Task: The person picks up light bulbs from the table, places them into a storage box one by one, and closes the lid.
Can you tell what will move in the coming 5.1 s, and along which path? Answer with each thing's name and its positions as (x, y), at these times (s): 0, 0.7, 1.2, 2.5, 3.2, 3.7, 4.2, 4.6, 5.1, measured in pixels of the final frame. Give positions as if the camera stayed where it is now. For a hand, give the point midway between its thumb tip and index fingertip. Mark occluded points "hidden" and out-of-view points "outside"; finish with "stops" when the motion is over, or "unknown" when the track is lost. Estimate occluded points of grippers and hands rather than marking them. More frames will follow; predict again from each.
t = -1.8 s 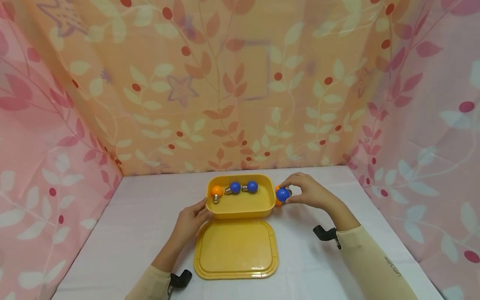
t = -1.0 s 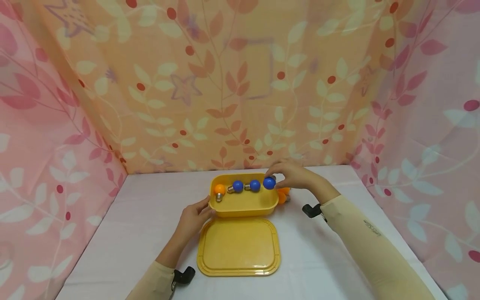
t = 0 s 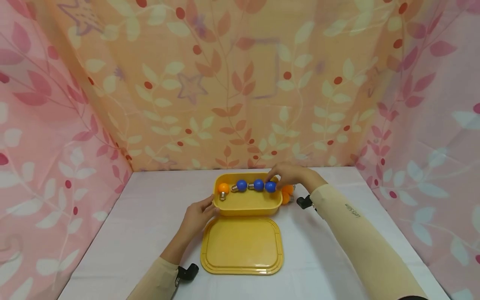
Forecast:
blue light bulb: (271, 187) (272, 200) stops
orange light bulb: (286, 198) (286, 198) (286, 198) (286, 197) (286, 199) (289, 195) (290, 185) (281, 176) (265, 178)
right hand: (269, 187) (271, 185) (280, 184) (283, 198) (281, 201) (288, 197) (289, 186) (279, 177) (262, 179)

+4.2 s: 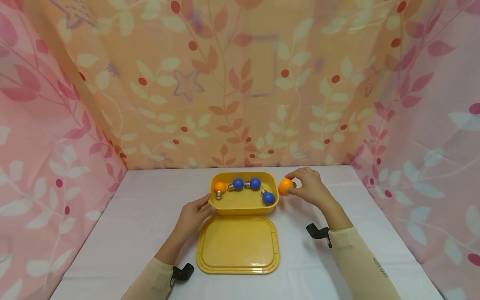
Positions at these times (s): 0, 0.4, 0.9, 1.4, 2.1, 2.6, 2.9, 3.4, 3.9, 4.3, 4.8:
orange light bulb: (287, 184) (278, 175) (262, 177) (254, 185) (250, 199) (250, 204) stops
right hand: (286, 185) (276, 177) (259, 179) (251, 185) (248, 200) (249, 203) (252, 197) (266, 188) (280, 182) (284, 183) (285, 186)

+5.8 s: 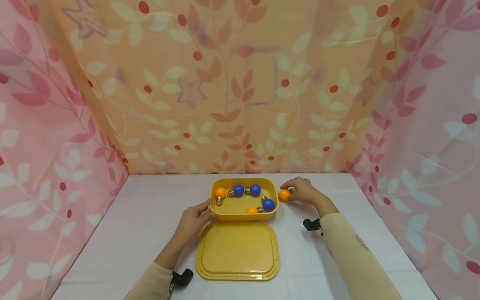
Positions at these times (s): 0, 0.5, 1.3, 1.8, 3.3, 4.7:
orange light bulb: (284, 195) (286, 184) (267, 185) (254, 189) (229, 204) (228, 209)
right hand: (283, 195) (283, 185) (263, 186) (250, 191) (225, 205) (246, 203)

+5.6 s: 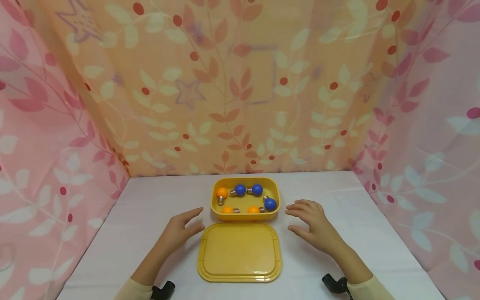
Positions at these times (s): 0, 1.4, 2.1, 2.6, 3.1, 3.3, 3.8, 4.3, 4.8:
yellow box lid: (240, 252) (240, 252) (240, 252) (243, 251) (245, 247) (246, 245) (245, 241) (246, 237) (247, 223)
left hand: (203, 218) (201, 248) (203, 251) (203, 250) (203, 245) (204, 244) (204, 238) (203, 234) (204, 222)
right hand: (285, 223) (279, 247) (277, 248) (281, 244) (284, 240) (284, 239) (284, 236) (285, 231) (286, 220)

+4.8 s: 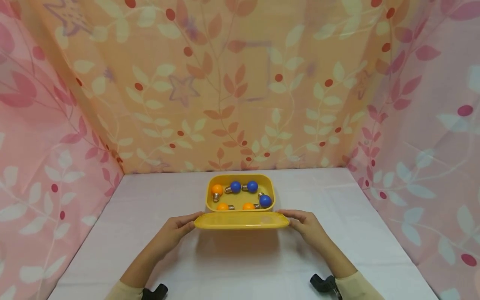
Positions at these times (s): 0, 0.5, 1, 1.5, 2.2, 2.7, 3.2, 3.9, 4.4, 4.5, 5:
yellow box lid: (241, 220) (243, 206) (244, 193) (244, 190) (246, 192) (246, 192) (244, 193) (242, 188) stops
left hand: (199, 219) (203, 213) (203, 202) (203, 197) (204, 202) (204, 202) (204, 201) (204, 194) stops
right hand: (281, 217) (282, 210) (283, 204) (285, 196) (288, 201) (287, 200) (283, 199) (278, 193) (275, 193) stops

